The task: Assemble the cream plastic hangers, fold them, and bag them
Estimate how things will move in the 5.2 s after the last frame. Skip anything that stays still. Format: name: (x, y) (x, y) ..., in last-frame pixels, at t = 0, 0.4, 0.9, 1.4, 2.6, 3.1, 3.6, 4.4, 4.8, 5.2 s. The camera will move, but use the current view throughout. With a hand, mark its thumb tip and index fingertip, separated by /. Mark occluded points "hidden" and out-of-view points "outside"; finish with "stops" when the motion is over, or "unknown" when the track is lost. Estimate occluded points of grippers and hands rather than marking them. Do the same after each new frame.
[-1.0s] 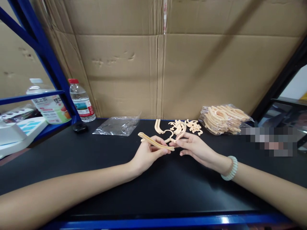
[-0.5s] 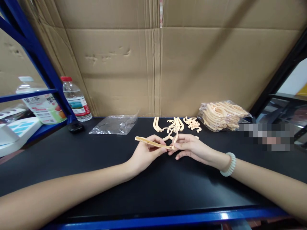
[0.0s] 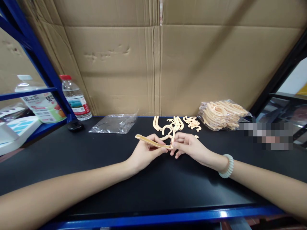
cream plastic hanger arm: (153, 142) (152, 143) (152, 141) (150, 140) (152, 139) (149, 137) (148, 139) (143, 138) (142, 140) (145, 141)
cream plastic hanger hook: (172, 130) (172, 131) (172, 130) (172, 129) (168, 130) (179, 133) (178, 131) (171, 130) (168, 130) (163, 137)
cream plastic hanger arm: (179, 122) (179, 122) (179, 122) (179, 122) (179, 122) (179, 122) (180, 122) (189, 117) (177, 120) (181, 130)
left hand: (169, 149)/(162, 147) (170, 151)/(161, 147) (170, 149)/(161, 147) (171, 148)/(163, 147) (171, 151)/(165, 147) (167, 146)/(168, 143) (167, 149)/(169, 144) (164, 145)/(166, 141) (168, 148)/(164, 145) (169, 152)/(165, 148)
right hand: (171, 144)/(173, 146) (170, 146)/(173, 147) (169, 146)/(173, 147) (168, 144)/(173, 145) (167, 146)/(170, 151) (183, 121)/(181, 122) (177, 128)/(172, 124) (193, 111)/(190, 112) (182, 129)/(181, 127) (172, 144)/(171, 141)

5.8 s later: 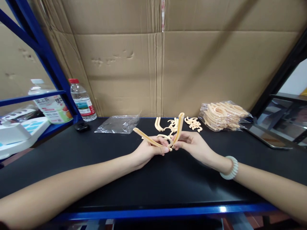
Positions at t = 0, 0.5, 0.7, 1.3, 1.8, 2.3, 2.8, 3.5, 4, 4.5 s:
cream plastic hanger arm: (150, 141) (150, 142) (149, 143) (148, 139) (154, 135) (159, 143) (158, 141) (157, 142) (159, 145) (161, 138)
cream plastic hanger hook: (167, 137) (167, 141) (166, 140) (166, 130) (175, 125) (176, 132) (172, 130) (172, 130) (174, 132) (175, 127)
cream plastic hanger arm: (179, 131) (177, 137) (175, 137) (176, 130) (191, 133) (187, 141) (186, 140) (186, 141) (188, 145) (187, 139)
left hand: (172, 152)/(168, 149) (172, 154)/(170, 151) (173, 153)/(170, 149) (172, 147)/(168, 145) (163, 138)/(157, 136) (152, 142)/(148, 142) (151, 141)/(148, 143) (147, 140)/(148, 142) (147, 143)/(148, 145) (151, 138)/(152, 140)
right hand: (173, 147)/(169, 144) (173, 150)/(170, 149) (173, 150)/(172, 149) (169, 146)/(172, 144) (190, 135)/(190, 131) (191, 141)/(193, 139) (189, 142)/(192, 140) (190, 141)/(191, 140) (195, 145)/(191, 144) (196, 138)/(191, 139)

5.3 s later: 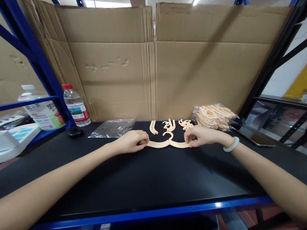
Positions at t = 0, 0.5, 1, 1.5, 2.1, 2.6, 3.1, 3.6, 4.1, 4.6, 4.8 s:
cream plastic hanger hook: (170, 134) (166, 130) stops
cream plastic hanger arm: (183, 146) (178, 139) stops
cream plastic hanger: (169, 141) (165, 136) stops
cream plastic hanger arm: (151, 128) (151, 128) (151, 128) (151, 128) (151, 128) (151, 128) (151, 128) (148, 128) (147, 123) (149, 138) (151, 142)
cream plastic hanger hook: (166, 123) (166, 123) (166, 123) (166, 123) (166, 123) (166, 123) (167, 124) (169, 112) (182, 122) (173, 139) (172, 137)
left hand: (145, 143)/(147, 146) (142, 139)/(144, 141) (142, 141)/(146, 137) (143, 141)/(146, 140) (143, 137)/(145, 137) (151, 126)/(149, 124) (151, 125)/(149, 122) (152, 125)/(150, 122) (150, 123)/(149, 118) (161, 142)/(156, 141) (167, 155)/(156, 145)
right hand: (190, 144)/(188, 145) (185, 138)/(182, 138) (188, 133)/(185, 133) (196, 125)/(192, 128) (188, 126)/(188, 128) (169, 126)/(169, 126) (169, 127)/(169, 128) (173, 110)/(172, 111) (181, 121)/(185, 120) (173, 132)/(172, 132) (171, 136)/(171, 138)

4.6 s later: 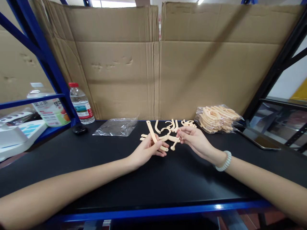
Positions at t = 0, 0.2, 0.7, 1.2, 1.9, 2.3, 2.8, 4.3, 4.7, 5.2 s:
cream plastic hanger arm: (154, 137) (156, 141) (154, 140) (153, 139) (151, 147) (152, 152) (152, 154) (147, 144) (145, 144) (144, 143)
cream plastic hanger hook: (178, 139) (177, 137) (173, 135) (182, 133) (180, 136) (176, 136) (175, 134) (169, 133) (165, 131) (162, 131)
left hand: (165, 141)/(160, 141) (171, 154)/(160, 145) (170, 151)/(159, 143) (167, 147)/(159, 144) (169, 152)/(164, 151) (170, 155)/(164, 155) (170, 155)/(165, 156) (165, 149)/(166, 144) (164, 150)/(165, 143) (166, 149)/(163, 146)
right hand: (177, 132)/(176, 132) (175, 136)/(175, 138) (169, 149)/(171, 146) (171, 146)/(174, 144) (171, 151)/(170, 151) (170, 153)/(170, 152) (171, 152)/(171, 152) (178, 128)/(174, 129) (176, 129)/(175, 130) (180, 123)/(179, 122)

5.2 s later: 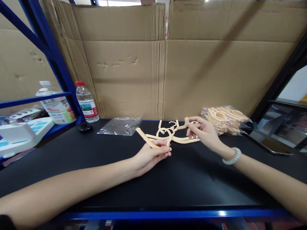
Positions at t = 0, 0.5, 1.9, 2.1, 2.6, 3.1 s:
cream plastic hanger hook: (168, 131) (167, 133) (167, 143) (167, 144) (166, 143) (165, 135)
cream plastic hanger arm: (185, 125) (176, 130) (177, 135) (176, 137) (174, 138) (172, 132)
left hand: (172, 149)/(168, 147) (173, 151)/(169, 149) (175, 157)/(170, 154) (175, 159)/(170, 154) (175, 157)/(168, 154) (175, 151)/(168, 149)
right hand: (187, 123)/(185, 122) (182, 134)/(179, 133) (174, 151)/(172, 149) (173, 153)/(172, 152) (173, 152)/(173, 153) (171, 150)/(171, 148)

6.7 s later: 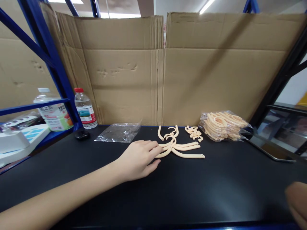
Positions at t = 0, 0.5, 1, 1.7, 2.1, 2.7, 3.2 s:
cream plastic hanger arm: (159, 133) (159, 133) (159, 133) (161, 138) (158, 147) (158, 153) (158, 154)
cream plastic hanger hook: (172, 128) (172, 128) (173, 128) (183, 128) (182, 145) (186, 141) (181, 140)
left hand: (158, 159)/(161, 154) (154, 142)/(157, 143) (161, 131)/(157, 130) (162, 138)/(161, 141) (168, 150)/(163, 148) (171, 158)/(164, 156) (169, 158)/(165, 157)

